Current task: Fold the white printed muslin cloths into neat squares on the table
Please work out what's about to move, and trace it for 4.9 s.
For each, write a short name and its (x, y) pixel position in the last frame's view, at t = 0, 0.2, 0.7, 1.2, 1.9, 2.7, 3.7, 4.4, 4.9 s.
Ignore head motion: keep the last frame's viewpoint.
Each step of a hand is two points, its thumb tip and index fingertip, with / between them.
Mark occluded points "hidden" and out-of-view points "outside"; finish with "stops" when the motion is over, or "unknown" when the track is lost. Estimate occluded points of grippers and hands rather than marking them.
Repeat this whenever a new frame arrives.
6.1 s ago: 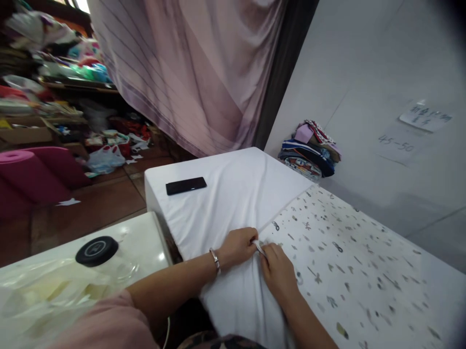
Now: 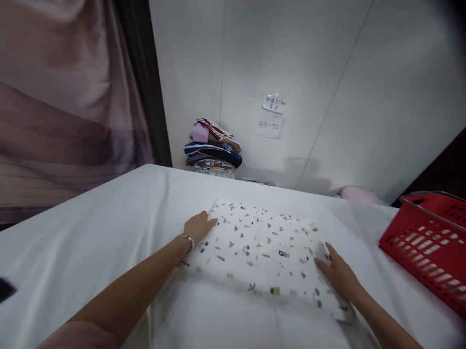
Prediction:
white printed muslin cloth: (264, 252) (266, 252) (267, 275) (263, 277) (264, 277) (263, 275) (266, 269) (265, 269) (269, 269)
left hand: (216, 218)/(207, 218) (219, 228)/(210, 229) (227, 227)/(225, 226) (238, 227)/(240, 225) (241, 225)/(242, 224) (239, 219)/(237, 222) stops
right hand: (318, 256)/(324, 242) (331, 253)/(336, 239) (307, 233)/(301, 226) (281, 224)/(277, 223) (281, 222)/(277, 222) (277, 219)/(275, 219) (303, 220)/(298, 218) (301, 216)/(299, 214) (331, 249)/(336, 244)

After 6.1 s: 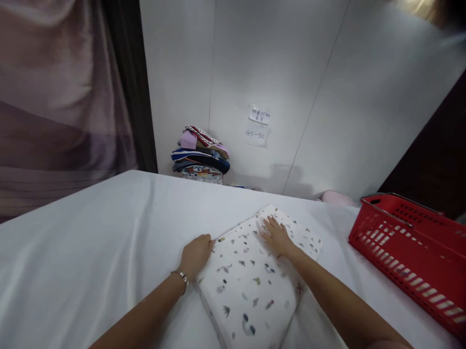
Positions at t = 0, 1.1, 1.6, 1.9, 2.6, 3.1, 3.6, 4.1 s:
white printed muslin cloth: (256, 269) (255, 270) (261, 272) (265, 273) (264, 278) (256, 280) (260, 279) (258, 275)
left hand: (213, 241)/(210, 248) (213, 242)/(210, 247) (214, 242)/(212, 247) (214, 242)/(211, 248) (220, 248)/(214, 247) (219, 251)/(215, 244) (221, 247)/(225, 237) (221, 249)/(222, 237)
right hand: (262, 230)/(264, 219) (240, 234)/(244, 222) (207, 329)/(211, 285) outside/(198, 323) outside/(212, 305) (258, 237)/(249, 222) (252, 227)/(246, 225) (280, 217)/(277, 216)

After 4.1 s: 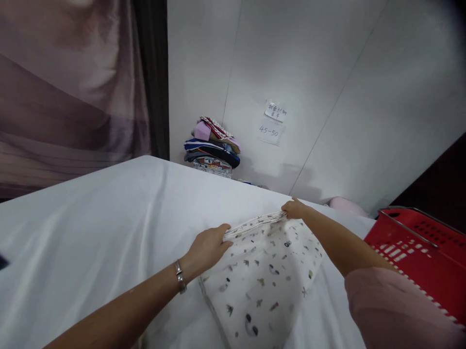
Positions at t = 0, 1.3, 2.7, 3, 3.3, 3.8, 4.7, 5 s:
white printed muslin cloth: (262, 271) (238, 249) (263, 251) (265, 247) (272, 256) stops
left hand: (230, 242)/(231, 230) (178, 284)/(189, 285) (250, 242)/(268, 238) (291, 276)/(312, 265) (279, 266)/(288, 245) (259, 248)/(251, 233) (256, 249)/(249, 235) (257, 249)/(251, 236)
right hand: (289, 217)/(285, 216) (310, 286)/(296, 279) (243, 243)/(237, 239) (287, 248)/(273, 247) (304, 246)/(275, 242) (294, 256)/(290, 241) (287, 238)/(287, 235) (289, 239)/(290, 235)

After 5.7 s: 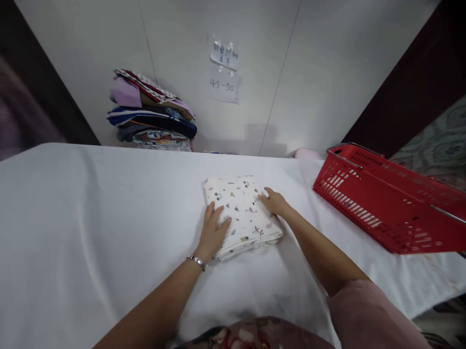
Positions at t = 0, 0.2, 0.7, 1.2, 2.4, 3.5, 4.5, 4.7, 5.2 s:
white printed muslin cloth: (239, 213) (239, 212) (238, 210) (243, 208) (243, 213) (230, 213) stops
left hand: (229, 218)/(224, 208) (229, 215)/(224, 207) (275, 249)/(274, 232) (281, 224)/(281, 225) (223, 256)/(230, 237) (257, 248)/(247, 242) (261, 256)/(254, 249) (256, 255)/(254, 250) (256, 262)/(258, 253)
right hand: (260, 196)/(264, 189) (269, 205)/(271, 200) (281, 222)/(276, 224) (285, 225)/(279, 219) (282, 230)/(277, 230) (264, 201)/(265, 204) (262, 184)/(263, 191) (257, 182)/(259, 188) (255, 184)/(255, 185)

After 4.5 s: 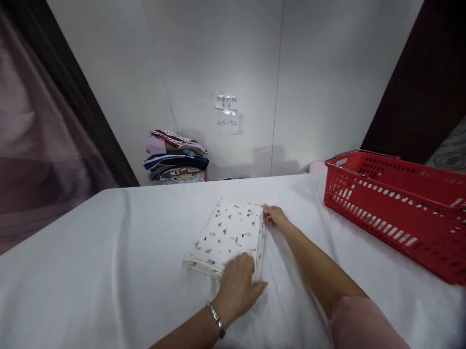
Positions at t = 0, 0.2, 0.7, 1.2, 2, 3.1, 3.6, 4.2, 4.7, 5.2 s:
white printed muslin cloth: (230, 237) (230, 236) (230, 238) (231, 239) (251, 267) (242, 273) (241, 275) (239, 276) stops
left hand: (261, 283)/(253, 275) (256, 283)/(254, 277) (256, 291)/(257, 280) (235, 291)/(254, 273) (209, 259)/(211, 246) (193, 248)/(204, 249) (194, 248)/(202, 252) stops

